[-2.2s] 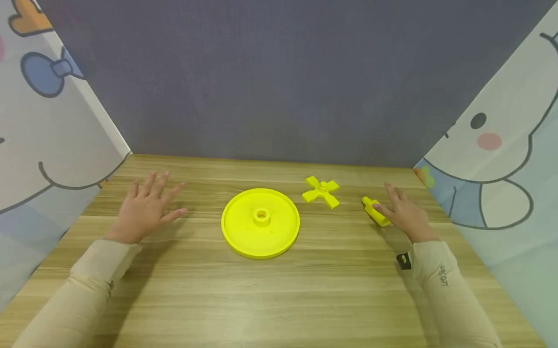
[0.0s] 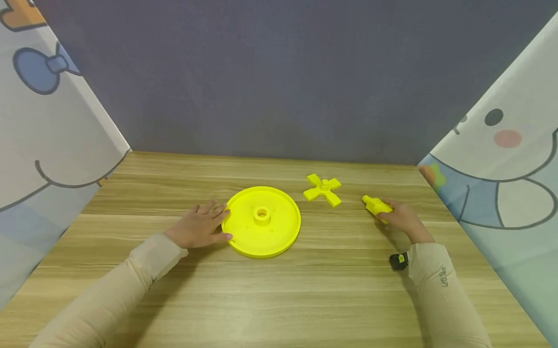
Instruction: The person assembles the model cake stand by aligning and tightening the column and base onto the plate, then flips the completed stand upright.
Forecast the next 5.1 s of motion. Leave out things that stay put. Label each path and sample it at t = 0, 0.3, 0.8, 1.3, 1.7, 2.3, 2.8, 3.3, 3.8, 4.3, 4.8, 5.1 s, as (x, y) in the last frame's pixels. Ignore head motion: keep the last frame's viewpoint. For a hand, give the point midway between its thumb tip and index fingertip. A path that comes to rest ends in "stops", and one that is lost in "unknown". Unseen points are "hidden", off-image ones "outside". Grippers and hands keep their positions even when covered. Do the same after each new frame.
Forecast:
yellow threaded column: (378, 208) (375, 208) (366, 203) (337, 202) (306, 204) (286, 205) (282, 204) (278, 200) (274, 197) (273, 199) (267, 201) (266, 201)
right hand: (384, 209) (382, 209) (375, 206) (345, 204) (313, 206) (291, 206) (285, 204) (280, 198) (277, 188) (273, 190) (263, 194) (259, 195)

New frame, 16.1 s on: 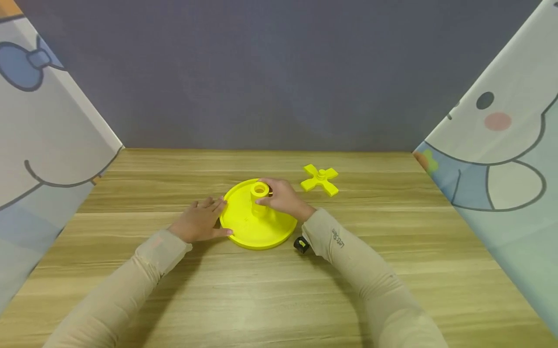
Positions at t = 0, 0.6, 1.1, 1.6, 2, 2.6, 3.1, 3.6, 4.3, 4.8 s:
yellow cross-shaped base: (320, 179) (320, 179) (320, 179) (319, 179) (320, 180) (318, 183) (309, 181) (309, 181) (306, 180) (306, 167)
right hand: (254, 193) (278, 179) (329, 173) (329, 188) (331, 196) (330, 194) (320, 186) (325, 184) (325, 178) (324, 171)

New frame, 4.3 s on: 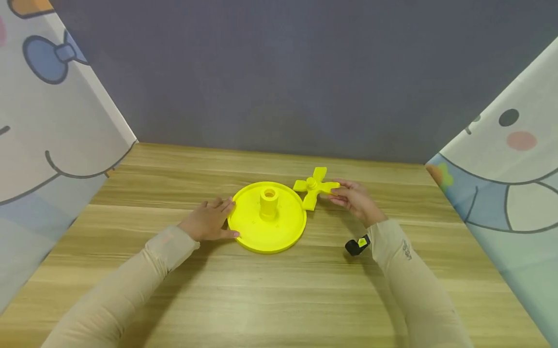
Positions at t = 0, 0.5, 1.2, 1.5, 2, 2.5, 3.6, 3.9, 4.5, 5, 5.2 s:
yellow cross-shaped base: (316, 187) (317, 175) (302, 173) (294, 172) (281, 173) (275, 177) (268, 186) stops
right hand: (335, 186) (335, 178) (318, 181) (312, 183) (299, 186) (295, 191) (287, 203) (284, 205) (281, 210) (271, 212) (271, 212)

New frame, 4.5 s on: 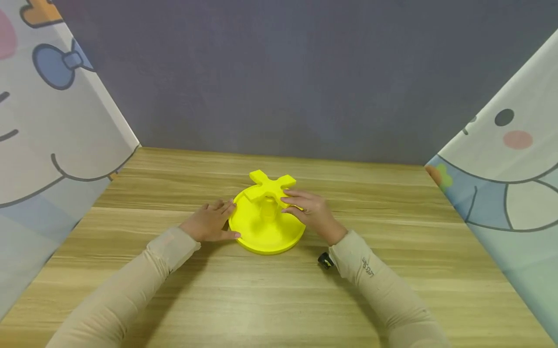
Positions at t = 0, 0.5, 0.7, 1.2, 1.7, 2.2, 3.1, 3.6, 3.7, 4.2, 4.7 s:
right hand: (281, 209) (271, 211) (271, 211) (270, 212) (275, 208) (288, 185) (283, 211) (288, 185) (286, 187) (280, 207) (282, 197)

